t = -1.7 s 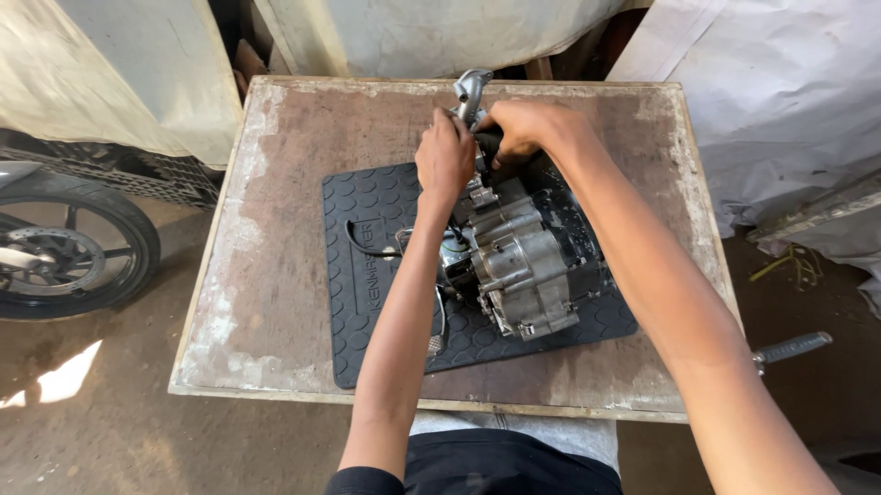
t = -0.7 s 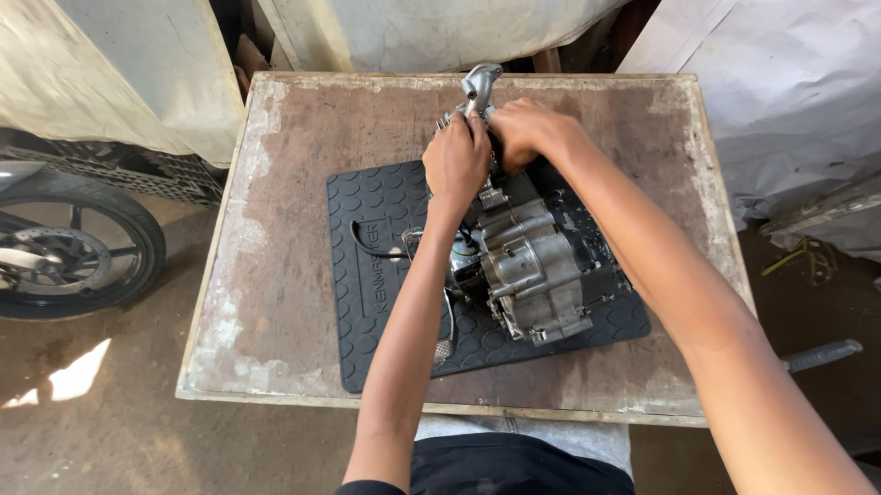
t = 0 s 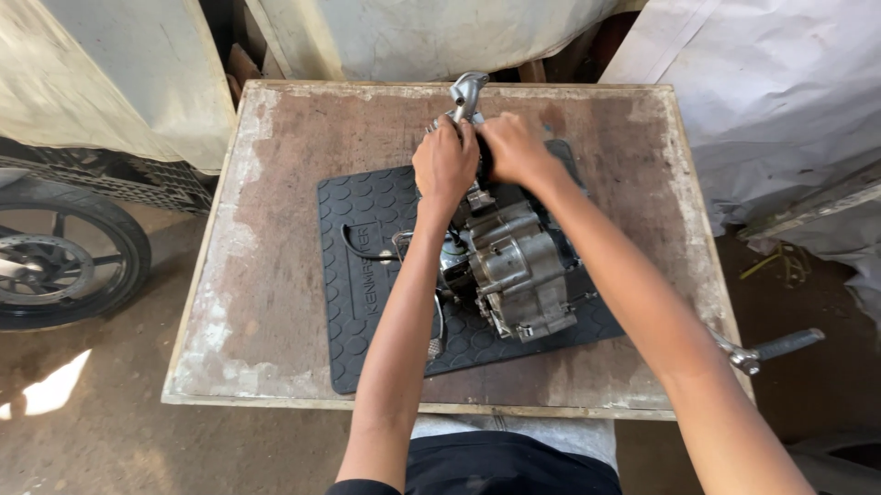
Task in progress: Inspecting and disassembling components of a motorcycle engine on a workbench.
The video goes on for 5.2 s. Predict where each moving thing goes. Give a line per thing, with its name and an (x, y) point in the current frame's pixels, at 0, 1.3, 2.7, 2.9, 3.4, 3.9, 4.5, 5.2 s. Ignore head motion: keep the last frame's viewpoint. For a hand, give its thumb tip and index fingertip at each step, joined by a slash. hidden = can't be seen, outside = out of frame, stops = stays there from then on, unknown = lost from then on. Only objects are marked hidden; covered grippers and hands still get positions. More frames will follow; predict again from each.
dark brown sandpaper sheet: (485, 154) (509, 140) (512, 128) (510, 132) (505, 134) (516, 130) stops
left hand: (465, 123)/(453, 137) (464, 133)/(456, 142) (456, 135)/(457, 135) stops
right hand: (501, 152)/(492, 142) (496, 175)/(498, 155) (513, 162)/(492, 141) (517, 181)/(496, 168) (486, 145)/(473, 134) (496, 166)/(487, 142) (505, 163)/(492, 138) (480, 135)/(505, 148)

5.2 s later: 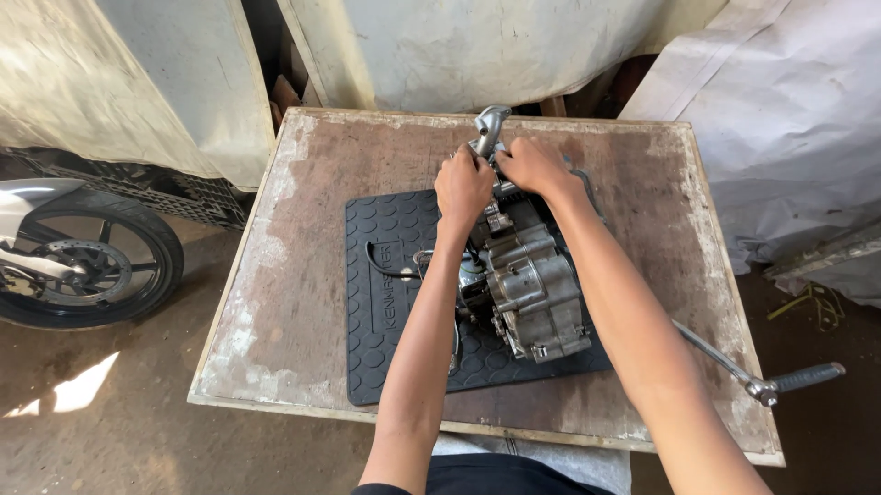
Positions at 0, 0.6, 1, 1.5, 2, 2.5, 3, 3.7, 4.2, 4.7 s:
dark brown sandpaper sheet: (533, 150) (532, 154) (519, 169) (525, 166) (532, 162) (527, 166) (533, 156) stops
right hand: (498, 157)/(521, 170) (522, 188)/(513, 171) (502, 166)/(510, 175) (519, 157)/(530, 178) (535, 170)/(522, 158) (514, 193)/(508, 156) (510, 206)/(504, 154) (512, 180)/(503, 162) (511, 185)/(503, 161) (509, 194)/(507, 158)

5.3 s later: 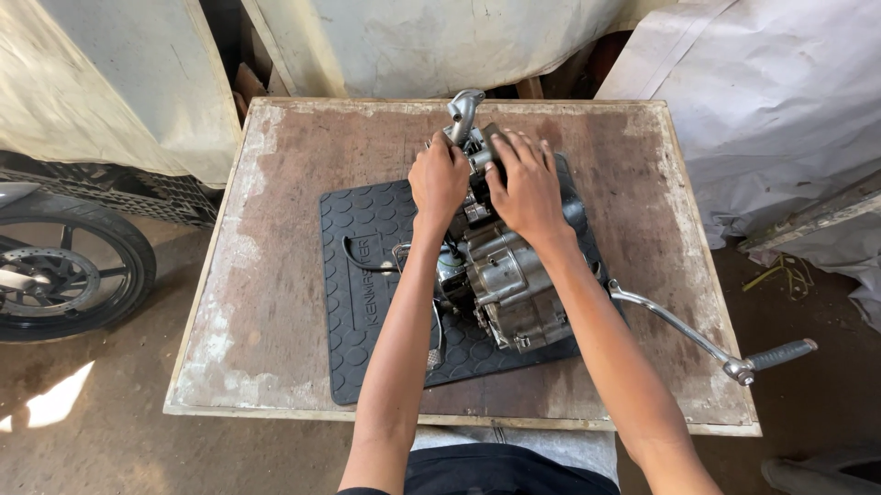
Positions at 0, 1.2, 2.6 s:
right hand: (491, 160)/(493, 135) (497, 163)/(485, 138) (470, 175)/(474, 144)

